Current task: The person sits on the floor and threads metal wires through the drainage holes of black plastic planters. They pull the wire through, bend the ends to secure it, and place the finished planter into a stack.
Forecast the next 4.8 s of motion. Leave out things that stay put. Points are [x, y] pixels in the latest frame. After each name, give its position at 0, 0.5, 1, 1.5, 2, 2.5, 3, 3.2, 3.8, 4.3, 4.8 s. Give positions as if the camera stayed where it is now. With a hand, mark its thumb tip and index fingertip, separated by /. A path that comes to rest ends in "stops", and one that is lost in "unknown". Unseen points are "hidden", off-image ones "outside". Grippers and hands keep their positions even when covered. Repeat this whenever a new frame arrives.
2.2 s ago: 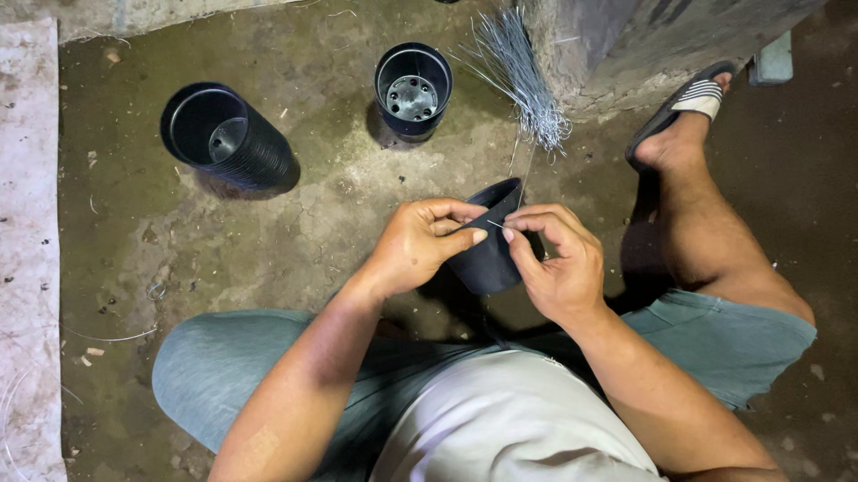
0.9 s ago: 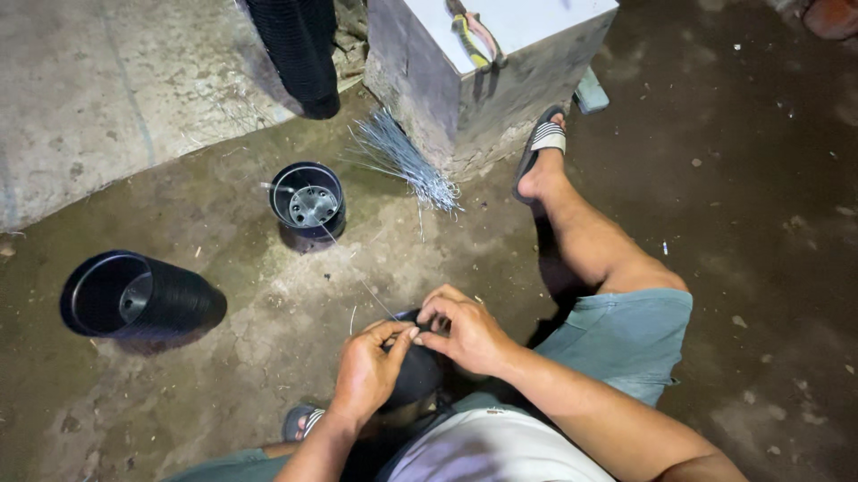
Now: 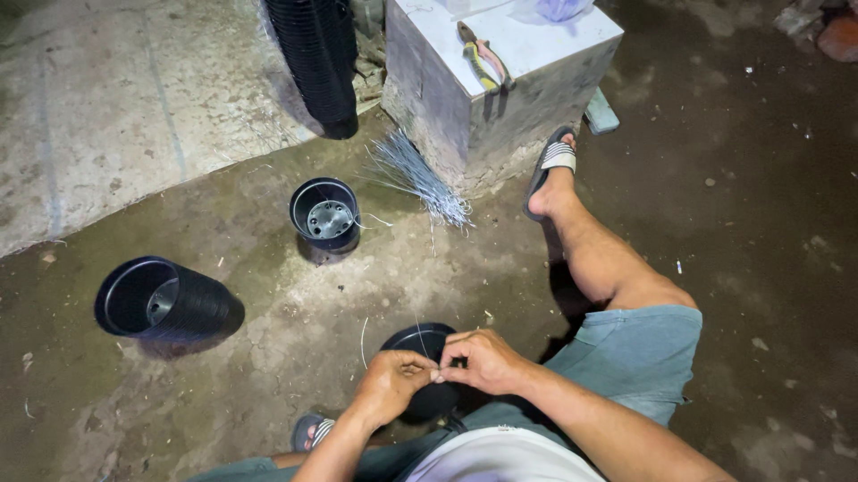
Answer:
black plastic planter: [424, 367] [440, 393] [447, 397] [445, 397] [450, 417] [444, 410] [423, 375] [416, 369] [381, 367] [344, 333] [340, 368]
metal wire hanger with hook: [406, 292] [400, 281] [409, 281] [410, 290] [434, 296] [428, 303] [394, 333] [375, 322] [342, 301] [352, 294] [334, 296]
left hand: [432, 373]/[436, 373] [440, 364]/[438, 358] [447, 378]/[445, 365] [440, 366]/[443, 372] [451, 373]/[452, 374] [444, 369]/[443, 370] [372, 302]/[352, 277] [336, 288]/[330, 268] [338, 299]/[339, 286] [326, 298]/[331, 286] [283, 297]/[292, 289]
right hand: [440, 380]/[447, 370] [452, 375]/[450, 362] [447, 368]/[450, 371] [454, 383]/[458, 382] [449, 386]/[462, 377] [456, 397]/[455, 392] [442, 383]/[445, 378] [430, 384]/[435, 378] [423, 365]/[421, 351] [411, 312]/[407, 304] [440, 314]/[437, 304]

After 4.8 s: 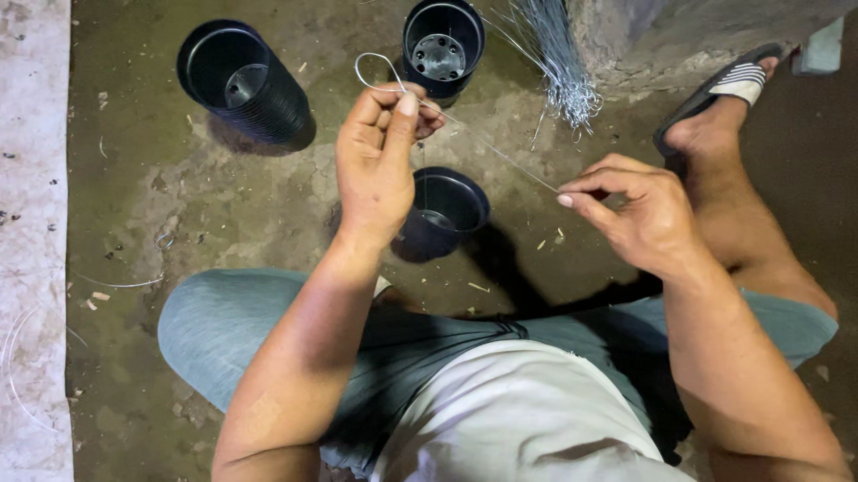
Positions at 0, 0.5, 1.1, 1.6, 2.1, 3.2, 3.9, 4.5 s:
black plastic planter: [441, 212] [426, 177] [436, 204] [420, 177] [435, 201] [433, 215] [435, 211] [453, 209]
metal wire hanger with hook: [463, 127] [466, 136] [462, 149] [455, 124] [453, 122] [471, 148] [460, 174] [464, 166]
left hand: [410, 101]/[421, 96] [401, 92]/[413, 95] [404, 94]/[413, 99] [396, 94]/[403, 91] [404, 102]/[426, 101] [425, 110]/[442, 112] [442, 119]/[448, 126] [437, 128]/[442, 133]
right hand: [568, 200]/[569, 188] [581, 205]/[577, 205] [576, 211]/[572, 196] [579, 203]/[583, 196] [588, 188]/[591, 179] [535, 237]/[529, 236] [590, 165]/[593, 152] [527, 259]/[531, 252]

